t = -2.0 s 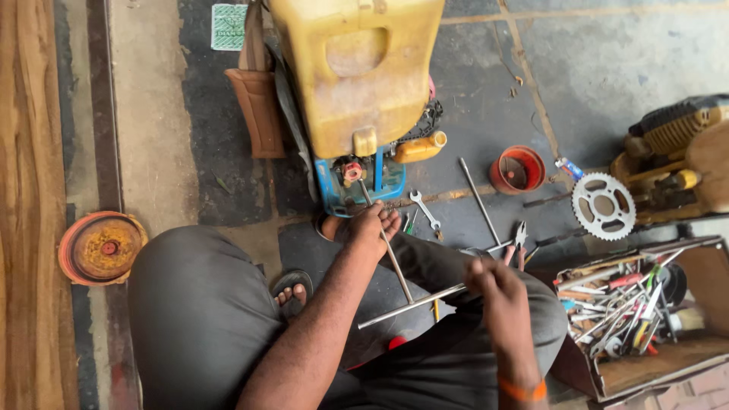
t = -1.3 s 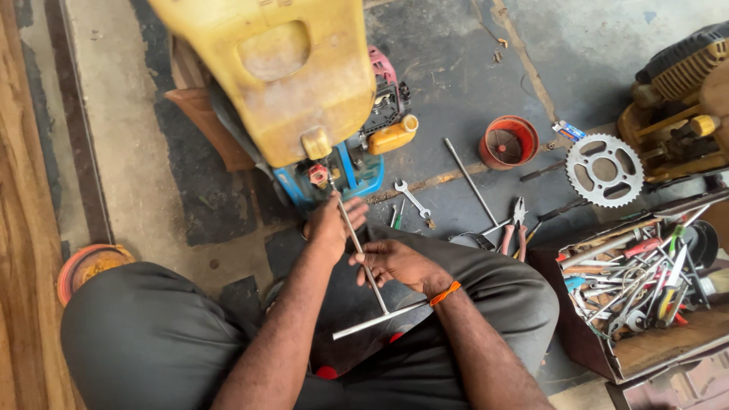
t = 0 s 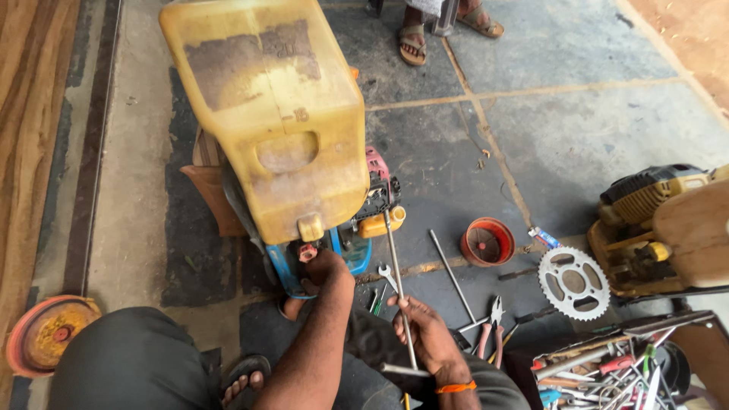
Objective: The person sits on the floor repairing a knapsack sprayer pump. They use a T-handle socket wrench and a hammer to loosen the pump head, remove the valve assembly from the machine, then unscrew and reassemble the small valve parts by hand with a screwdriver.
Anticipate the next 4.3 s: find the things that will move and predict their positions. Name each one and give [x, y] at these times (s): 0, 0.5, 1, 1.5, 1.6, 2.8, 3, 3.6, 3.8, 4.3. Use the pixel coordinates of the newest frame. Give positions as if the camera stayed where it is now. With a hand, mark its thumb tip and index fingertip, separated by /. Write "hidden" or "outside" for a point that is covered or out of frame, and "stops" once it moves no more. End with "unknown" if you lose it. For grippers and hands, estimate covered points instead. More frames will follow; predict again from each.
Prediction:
T-handle socket wrench: [401, 296] [433, 282] [443, 282] [436, 281] [436, 282] [430, 293] [430, 293] [430, 292] [414, 308] [397, 290]
left hand: [320, 252]/[323, 258] [326, 249]/[329, 255] [327, 247]/[327, 253] [322, 246]/[326, 253] [321, 245]/[325, 252] [325, 247]/[326, 253] [325, 247]/[326, 253] [324, 248]/[324, 253] [317, 241]/[318, 245] [280, 234]/[285, 236]
right hand: [404, 302]/[390, 306] [436, 292]/[419, 288] [444, 283]/[429, 280] [435, 284]/[422, 281] [435, 285]/[421, 281] [436, 280]/[420, 292] [436, 280]/[419, 292] [434, 281]/[418, 293] [421, 290]/[406, 293] [395, 277]/[381, 288]

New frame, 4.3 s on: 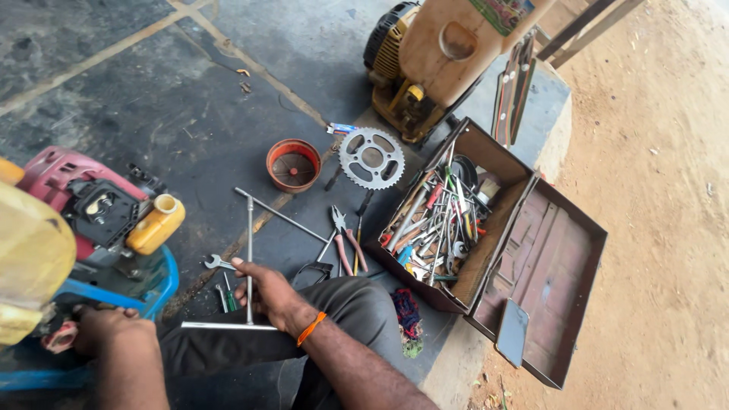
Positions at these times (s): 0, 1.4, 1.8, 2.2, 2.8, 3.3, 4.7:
T-handle socket wrench: [249, 268] [272, 249] [261, 248] [265, 244] [268, 323] [228, 337] [210, 348]
long dark bolt: hidden hidden [156, 398] outside outside stops
left hand: [77, 308]/[89, 303] [156, 286]/[174, 291] [200, 357]/[204, 363] outside [161, 329]/[181, 324] [185, 300]/[202, 290] [182, 306]/[195, 294]
right hand: [236, 261]/[234, 276] [266, 243]/[265, 259] [271, 261]/[262, 259] [287, 251]/[273, 252] [317, 338]/[300, 346] [249, 377]/[232, 382] outside/[212, 373]

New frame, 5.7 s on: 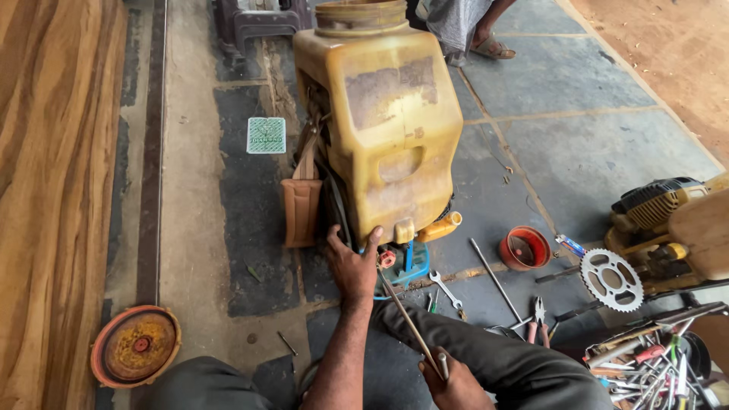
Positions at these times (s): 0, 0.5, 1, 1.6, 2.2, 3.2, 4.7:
left hand: [380, 231]/[334, 226] [396, 269]/[360, 266] [417, 294]/[432, 310] [405, 295]/[421, 308] [412, 293]/[430, 306] [409, 293]/[423, 305] [405, 290]/[420, 302]
right hand: [422, 367]/[430, 364] [421, 372]/[435, 352] [467, 367]/[456, 354] [459, 377]/[484, 342] [463, 367]/[485, 353] outside/[423, 387] outside/[439, 394]

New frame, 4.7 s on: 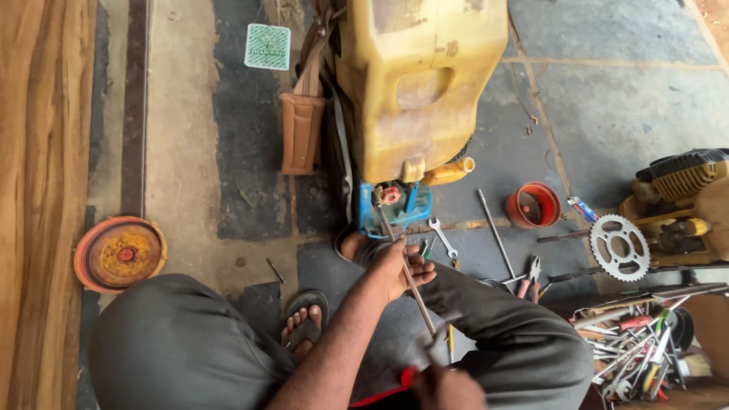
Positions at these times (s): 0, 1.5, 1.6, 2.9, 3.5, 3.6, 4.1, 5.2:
T-handle socket wrench: [409, 279] [396, 276] [397, 277] [355, 270] [364, 283] [375, 287] [408, 284] [497, 271]
left hand: [402, 236]/[415, 249] [391, 236]/[400, 249] [388, 237]/[398, 250] [360, 225]/[364, 237] [366, 239]/[371, 243] [374, 239]/[380, 243] [413, 255]/[414, 265] [371, 190]/[382, 196]
right hand: [414, 380]/[421, 336] [413, 356]/[432, 337] [415, 366]/[428, 327] [464, 312]/[469, 299] [479, 304]/[479, 296] [482, 305]/[483, 296] [433, 292]/[419, 289] [487, 269]/[474, 267]

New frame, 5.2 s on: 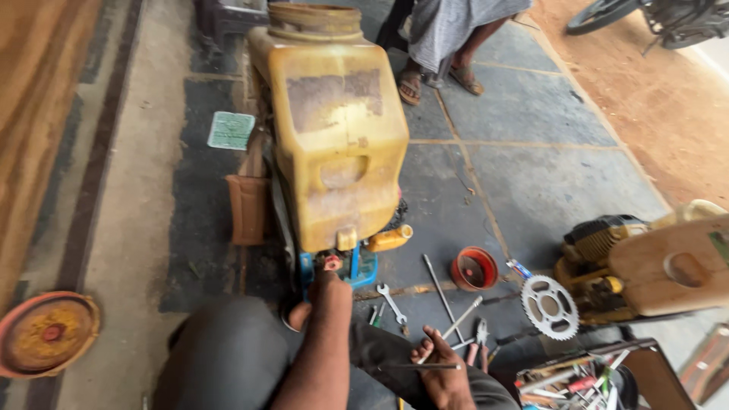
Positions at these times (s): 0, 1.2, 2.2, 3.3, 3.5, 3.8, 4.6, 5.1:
T-handle socket wrench: [447, 334] [425, 334] [421, 330] [438, 297] [432, 280] [417, 293] [401, 288] [401, 288]
pump valve assembly with red knob: [331, 263] [331, 263] [331, 263] [331, 263] [331, 263] [331, 263] [333, 261] [314, 255]
left hand: [324, 256]/[335, 262] [320, 253]/[330, 258] [325, 250]/[334, 255] [307, 284]/[314, 288] [314, 284]/[321, 290] [311, 282]/[319, 294] [307, 188]/[301, 193] [268, 183]/[277, 183]
right hand: [437, 332]/[425, 331] [425, 334]/[408, 334] [426, 330]/[407, 332] [434, 301]/[418, 302] [417, 298]/[417, 297] [419, 311]/[425, 306] [327, 273]/[337, 272] [306, 341]/[311, 337]

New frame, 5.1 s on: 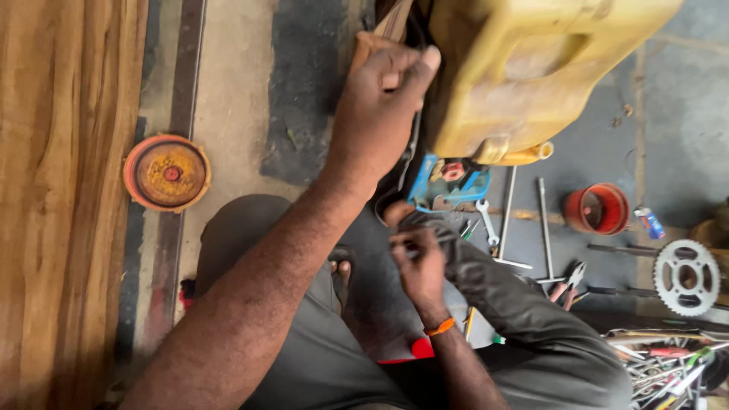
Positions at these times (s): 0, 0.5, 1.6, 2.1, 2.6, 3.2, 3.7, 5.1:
pump valve assembly with red knob: [452, 171] [452, 171] [451, 171] [455, 171] [450, 171] [457, 168] [459, 172] [490, 234]
left hand: [428, 63]/[426, 64] [414, 54]/[411, 59] [473, 88]/[458, 90] [495, 96]/[479, 99] [485, 92]/[470, 97] [481, 85]/[434, 58] [487, 101]/[426, 28] [462, 112]/[421, 87]
right hand: [394, 243]/[398, 240] [367, 234]/[372, 234] [462, 165]/[477, 171] [436, 176]/[475, 167] [445, 176]/[486, 168] [446, 187]/[458, 175] [435, 164]/[433, 175] [474, 219]/[462, 225]

